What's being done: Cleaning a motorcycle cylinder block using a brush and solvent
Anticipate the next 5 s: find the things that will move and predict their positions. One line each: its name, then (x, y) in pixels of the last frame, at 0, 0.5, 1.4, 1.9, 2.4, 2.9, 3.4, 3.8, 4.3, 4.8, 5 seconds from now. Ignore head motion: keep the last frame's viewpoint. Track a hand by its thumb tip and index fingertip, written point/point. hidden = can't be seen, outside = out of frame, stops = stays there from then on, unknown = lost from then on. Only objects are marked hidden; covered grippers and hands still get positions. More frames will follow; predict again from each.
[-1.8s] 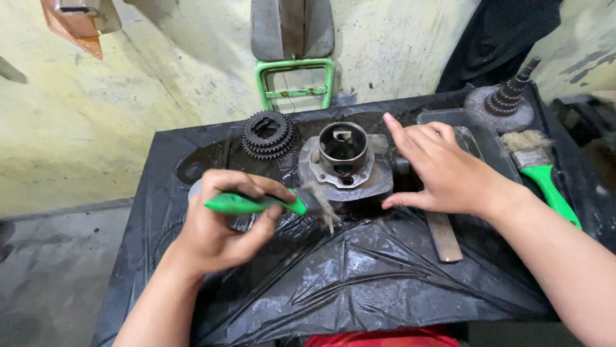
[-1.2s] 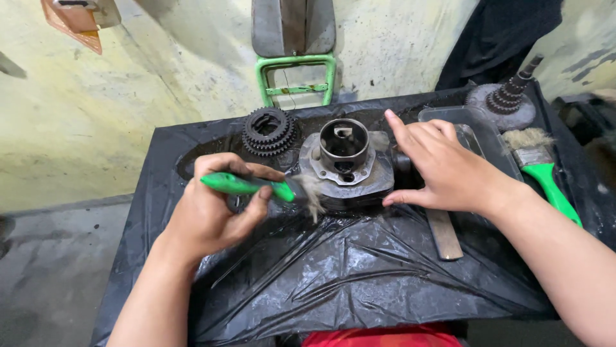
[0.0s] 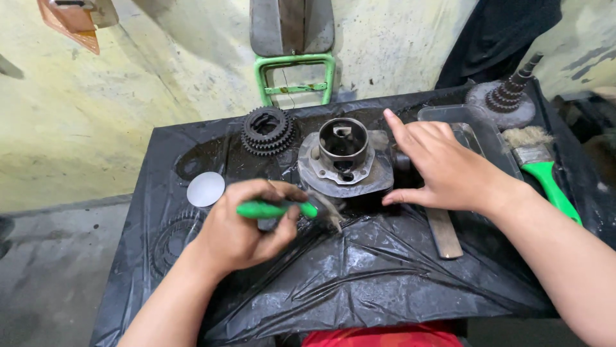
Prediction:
green-handled paintbrush: (294, 209) (272, 190) (274, 195) (264, 182) (280, 198) (299, 220) (306, 225) (306, 224) (294, 212) (285, 204) (309, 225)
left hand: (298, 214)/(282, 209) (279, 191)/(274, 181) (283, 198)/(275, 184) (269, 183)/(244, 158) (288, 205)/(272, 181) (305, 228)/(285, 212) (314, 233)/(300, 227) (314, 232)/(298, 225) (302, 217)/(290, 198) (295, 206)/(277, 189) (318, 232)/(304, 226)

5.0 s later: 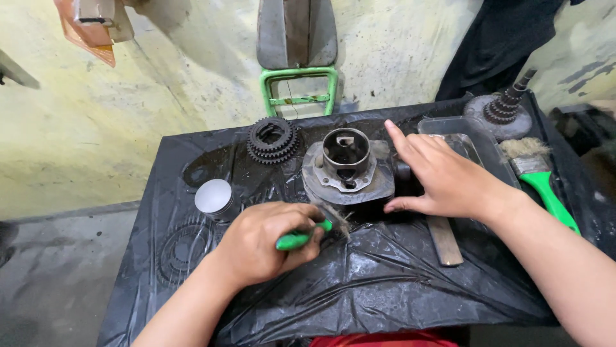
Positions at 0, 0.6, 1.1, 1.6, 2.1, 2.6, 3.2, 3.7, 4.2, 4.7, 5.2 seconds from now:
green-handled paintbrush: (314, 231) (294, 213) (316, 231) (321, 236) (297, 215) (287, 205) (314, 233) (274, 195) (275, 193) (294, 210) (284, 197)
left hand: (322, 238)/(308, 233) (300, 217)/(291, 214) (323, 242)/(304, 240) (328, 244)/(311, 244) (305, 222)/(291, 218) (297, 210)/(278, 202) (321, 246)/(300, 237) (277, 203)/(265, 165) (271, 199)/(262, 166) (284, 216)/(284, 177) (278, 204)/(277, 174)
right hand: (387, 213)/(387, 124) (388, 214)/(386, 124) (388, 214)/(387, 125) (391, 211)/(393, 122) (364, 228)/(390, 131) (418, 157)/(370, 140) (411, 195)/(366, 149) (392, 211)/(369, 151) (388, 214)/(366, 152) (381, 224)/(365, 152) (382, 221)/(366, 152)

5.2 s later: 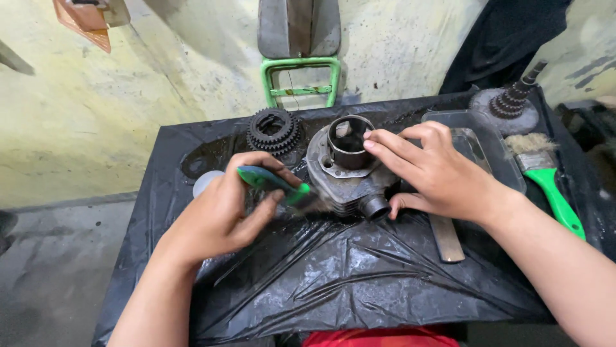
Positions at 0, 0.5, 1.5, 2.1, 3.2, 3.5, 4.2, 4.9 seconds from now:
green-handled paintbrush: (285, 189) (283, 189) (331, 226) (297, 213) (299, 213) (307, 227) (282, 197) (282, 189)
left hand: (279, 196)/(278, 165) (280, 196)/(277, 168) (331, 243)/(331, 215) (303, 228)/(293, 197) (301, 223)/(282, 214) (314, 236)/(287, 231) (284, 209)/(253, 200) (283, 188)/(249, 172)

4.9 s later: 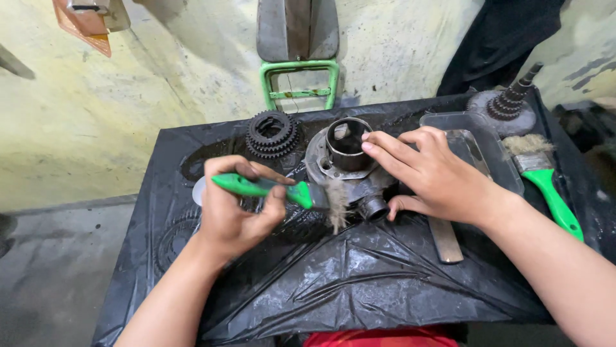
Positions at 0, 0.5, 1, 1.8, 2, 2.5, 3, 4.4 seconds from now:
green-handled paintbrush: (281, 192) (261, 181) (279, 184) (253, 167) (273, 176) (267, 175) (259, 171) (270, 182)
left hand: (282, 191)/(248, 174) (263, 178)/(226, 167) (278, 182)/(244, 167) (249, 159)/(216, 152) (268, 168)/(240, 155) (267, 172)/(233, 160) (259, 168)/(226, 158) (270, 180)/(237, 171)
right hand: (386, 214)/(368, 146) (385, 216)/(368, 147) (384, 215)/(369, 147) (384, 215)/(368, 147) (385, 216)/(367, 147) (385, 216)/(367, 147) (387, 216)/(367, 146) (360, 236)/(367, 147)

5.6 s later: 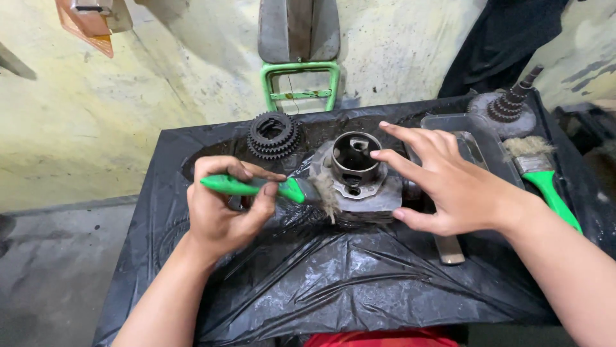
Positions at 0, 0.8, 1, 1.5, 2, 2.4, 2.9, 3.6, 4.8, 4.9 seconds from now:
green-handled paintbrush: (272, 189) (255, 171) (254, 173) (257, 183) (255, 168) (264, 173) (262, 182) (281, 205) (270, 197) (264, 188)
left hand: (274, 186)/(241, 175) (252, 167)/(225, 151) (252, 168)/(225, 150) (257, 175)/(230, 158) (254, 161)/(224, 146) (265, 171)/(232, 161) (259, 179)/(230, 163) (284, 209)/(249, 198) (269, 192)/(245, 172) (261, 177)/(237, 158)
right hand: (397, 214)/(373, 155) (394, 223)/(373, 170) (396, 221)/(372, 169) (391, 217)/(370, 167) (414, 164)/(378, 145) (355, 218)/(361, 163) (364, 219)/(367, 175) (372, 216)/(364, 170) (373, 200)/(366, 171) (378, 193)/(368, 170)

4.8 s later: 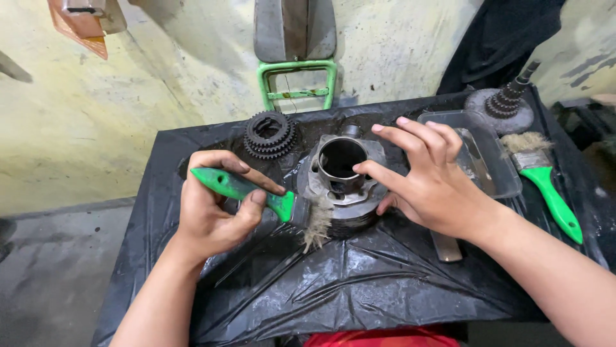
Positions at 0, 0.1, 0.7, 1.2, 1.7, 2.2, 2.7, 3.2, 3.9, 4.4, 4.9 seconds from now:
green-handled paintbrush: (265, 198) (259, 188) (253, 174) (253, 164) (262, 169) (284, 196) (260, 165) (258, 157) (263, 157) (257, 155) (262, 158)
metal motorcycle cylinder block: (343, 183) (344, 184) (346, 183) (346, 183) (351, 173) stops
left hand: (264, 192)/(240, 172) (256, 177)/(231, 158) (250, 164)/(223, 151) (253, 155)/(226, 141) (261, 165)/(234, 151) (287, 195)/(263, 175) (258, 161)/(236, 150) (256, 156)/(232, 146) (260, 157)/(238, 145) (256, 152)/(232, 143) (261, 159)/(237, 146)
right hand: (370, 198)/(362, 170) (375, 192)/(364, 168) (384, 170)/(367, 157) (364, 217)/(361, 170) (398, 169)/(374, 146) (395, 172)/(374, 150) (395, 172)/(375, 149) (396, 172)/(375, 149) stops

